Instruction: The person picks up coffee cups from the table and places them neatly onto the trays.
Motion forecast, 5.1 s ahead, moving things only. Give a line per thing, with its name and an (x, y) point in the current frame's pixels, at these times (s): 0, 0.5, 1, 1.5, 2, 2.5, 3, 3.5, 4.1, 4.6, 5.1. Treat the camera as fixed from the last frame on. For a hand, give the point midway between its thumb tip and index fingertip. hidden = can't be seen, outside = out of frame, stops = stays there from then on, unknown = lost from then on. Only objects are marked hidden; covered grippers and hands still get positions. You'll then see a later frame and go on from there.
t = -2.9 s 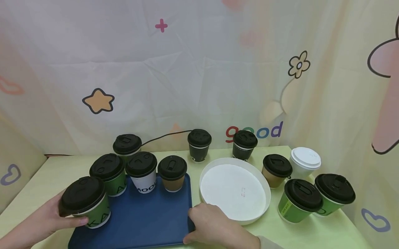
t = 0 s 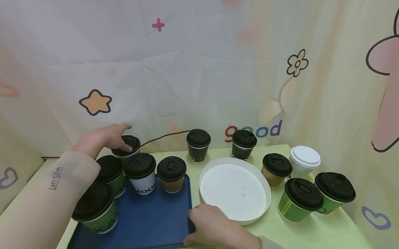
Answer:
small green coffee cup with black lid: (128, 149) (128, 147) (128, 146) (124, 143) (128, 136) (138, 129) (148, 131) (151, 146) (152, 190) (144, 212) (142, 208)
left hand: (137, 138) (139, 143) (138, 143) (131, 137) (135, 128) (147, 122) (157, 123) (162, 138) (164, 180) (153, 201) (153, 199)

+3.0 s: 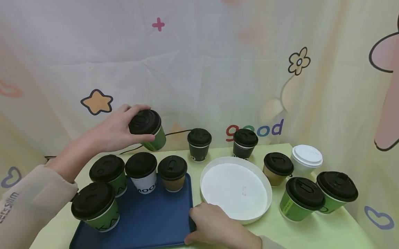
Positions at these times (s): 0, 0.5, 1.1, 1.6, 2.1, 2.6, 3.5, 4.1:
small green coffee cup with black lid: (148, 130) (151, 145) (152, 189) (145, 211) (143, 207) (140, 204) stops
left hand: (157, 122) (162, 137) (164, 179) (154, 200) (153, 198) (151, 192) (94, 187) unknown

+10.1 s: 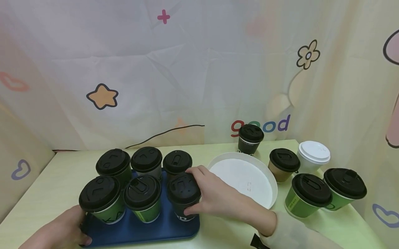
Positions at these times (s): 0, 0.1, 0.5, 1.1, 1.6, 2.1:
right hand: (187, 188) (185, 189) (182, 188) (199, 209) (200, 221) (196, 221)

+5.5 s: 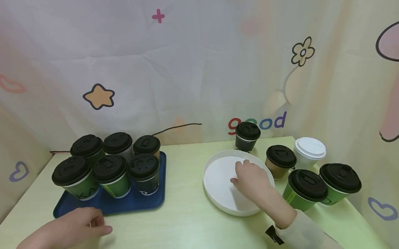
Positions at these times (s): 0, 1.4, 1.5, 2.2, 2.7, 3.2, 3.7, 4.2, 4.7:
white round tray: (236, 183) (237, 182) (237, 182) (225, 184) (223, 186) stops
right hand: (235, 174) (259, 168) (259, 168) (247, 177) (250, 184) (283, 203) (297, 207) (294, 190) (292, 187)

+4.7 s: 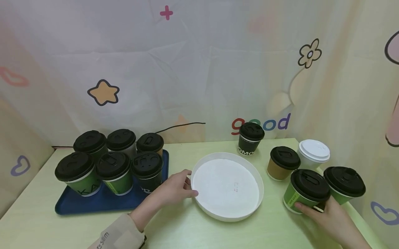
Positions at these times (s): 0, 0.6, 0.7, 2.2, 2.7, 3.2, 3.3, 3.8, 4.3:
small green coffee cup with black lid: (306, 191) (279, 180) (266, 176) (207, 169) (203, 168) stops
right hand: (295, 189) (269, 182) (258, 178) (206, 170) (203, 170) (218, 171) (224, 171) (248, 175) (273, 176)

